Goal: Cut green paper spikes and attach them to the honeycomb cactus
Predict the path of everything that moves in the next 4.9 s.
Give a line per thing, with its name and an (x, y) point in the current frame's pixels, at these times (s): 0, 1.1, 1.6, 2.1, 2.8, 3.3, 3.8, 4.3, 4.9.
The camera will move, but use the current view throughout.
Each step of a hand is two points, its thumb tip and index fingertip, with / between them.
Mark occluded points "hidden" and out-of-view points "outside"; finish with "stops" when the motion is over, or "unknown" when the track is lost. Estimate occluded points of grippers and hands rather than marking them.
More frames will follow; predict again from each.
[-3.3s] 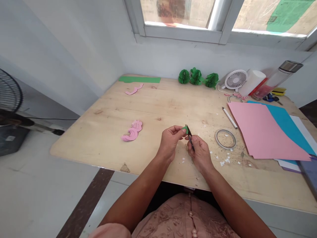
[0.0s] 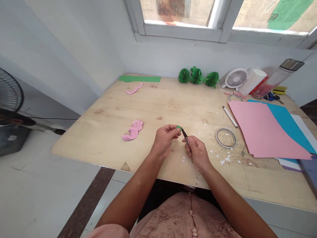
blue-handled thread snips: (186, 139) (193, 136) (195, 136) (198, 136) (195, 138) (194, 137) stops
small green paper piece: (178, 128) (185, 141) (184, 138) (188, 137) (188, 129) stops
left hand: (182, 130)/(180, 130) (188, 144)/(187, 139) (185, 137)/(181, 135) (187, 138)/(185, 136) (190, 130)/(187, 131) (192, 130)/(189, 129) stops
right hand: (188, 137)/(183, 142) (186, 140)/(189, 142) (189, 139)/(191, 142) (190, 137)/(192, 140) (197, 135)/(191, 140) (195, 135)/(192, 143) (195, 135)/(193, 144) stops

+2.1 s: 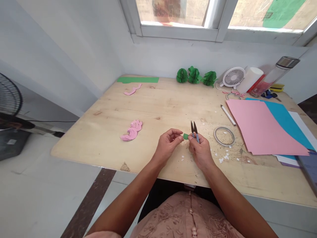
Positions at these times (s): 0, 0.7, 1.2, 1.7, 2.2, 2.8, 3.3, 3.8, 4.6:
blue-handled thread snips: (196, 134) (193, 137) (192, 136) (192, 136) (192, 135) (192, 134) (191, 134) (189, 133) (185, 135)
small green paper piece: (186, 136) (186, 128) (187, 127) (188, 127) (188, 126) (188, 126) (186, 127) (184, 127) (180, 128)
left hand: (186, 137)/(183, 135) (188, 129)/(185, 129) (190, 129)/(187, 128) (190, 128)/(188, 129) (190, 129)/(188, 129) (190, 129)/(188, 129) (188, 128)/(186, 129) (185, 129)/(184, 130) (182, 129)/(180, 131)
right hand: (188, 136)/(190, 138) (195, 133)/(189, 138) (193, 134)/(190, 142) (193, 134)/(192, 143) (193, 134)/(192, 143) (193, 134)/(193, 143) (192, 134)/(191, 144) (189, 135)/(186, 140) (186, 137)/(184, 143)

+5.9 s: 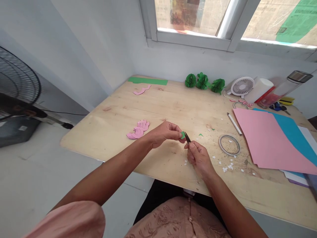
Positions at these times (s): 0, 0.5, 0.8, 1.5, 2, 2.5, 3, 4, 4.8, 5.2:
blue-handled thread snips: (189, 141) (189, 142) (189, 142) (193, 144) (190, 141) (189, 143) (189, 144) (193, 144) (188, 150) (188, 150)
small green paper piece: (183, 136) (183, 137) (183, 137) (181, 137) (179, 140) (183, 141) (183, 141) (180, 138) (183, 144) (184, 142)
left hand: (184, 137)/(182, 139) (183, 139)/(182, 140) (183, 140)/(182, 140) (182, 137)/(180, 139) (181, 140)/(178, 143) (185, 141)/(183, 143) (184, 142)/(182, 143) (181, 137)/(180, 140) (183, 141)/(181, 148) (184, 145)/(184, 142)
right hand: (190, 143)/(186, 149) (189, 144)/(185, 149) (189, 144)/(185, 149) (188, 145)/(189, 146) (189, 145)/(187, 147) (190, 146)/(186, 149) (190, 146)/(186, 151) (188, 146)/(191, 145) (187, 147)/(183, 144) (188, 143)/(185, 145)

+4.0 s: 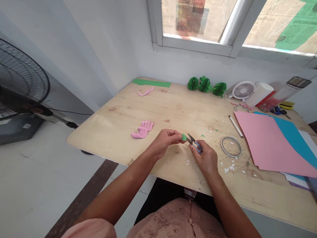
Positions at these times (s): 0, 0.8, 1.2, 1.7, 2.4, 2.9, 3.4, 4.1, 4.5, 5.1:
blue-handled thread snips: (195, 144) (189, 149) stops
small green paper piece: (184, 138) (187, 143) (188, 142) (188, 143) (189, 141) (190, 142) (191, 139) (190, 135) (193, 131) (193, 132)
left hand: (184, 136)/(184, 140) (187, 140)/(184, 147) (188, 144)/(187, 142) (190, 144)/(187, 146) (191, 143)/(188, 145) (189, 142)/(187, 145) (189, 138)/(189, 138) (187, 136)/(188, 138) (187, 132)/(188, 135) (189, 88)/(187, 88)
right hand: (191, 146)/(194, 145) (190, 146)/(186, 143) (191, 142)/(188, 145) (188, 143)/(188, 146) (190, 140)/(190, 143) (191, 143)/(187, 137) (192, 140)/(189, 141) (190, 136)/(190, 138) (195, 132)/(195, 135) (195, 131)/(194, 136)

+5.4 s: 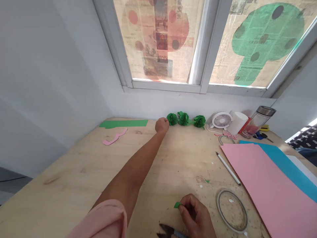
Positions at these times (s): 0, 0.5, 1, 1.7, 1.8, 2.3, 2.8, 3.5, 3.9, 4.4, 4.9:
small green paper piece: (177, 205) (176, 206) (178, 205) (184, 230) outside outside outside outside outside outside outside
round green honeycomb paper cactus: (171, 120) (172, 119) (171, 128) outside outside outside outside outside outside outside outside
left hand: (169, 121)/(166, 120) (167, 120)/(169, 121) (165, 130)/(167, 131) outside outside outside outside outside outside outside outside
right hand: (178, 205)/(179, 213) (179, 208)/(178, 212) (181, 207)/(180, 212) (186, 235)/(189, 232) outside outside outside outside outside outside outside

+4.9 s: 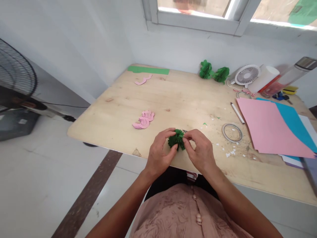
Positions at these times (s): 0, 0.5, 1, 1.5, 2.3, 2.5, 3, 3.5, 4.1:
round green honeycomb paper cactus: (177, 139) (177, 139) (175, 141) (177, 141) (175, 146) stops
left hand: (175, 145)/(176, 135) (175, 145)/(176, 135) (174, 145)/(172, 134) (169, 152)/(170, 142) (166, 157)/(177, 136) (167, 154)/(177, 133) (170, 152)/(172, 139) (173, 153)/(171, 139) (175, 156)/(171, 132)
right hand: (187, 139)/(182, 141) (188, 141)/(185, 135) (185, 153)/(181, 142) (190, 142)/(185, 127) (185, 139)/(180, 126) (183, 135)/(179, 124) (184, 131)/(180, 126) (185, 142)/(181, 133) (185, 142)/(180, 133)

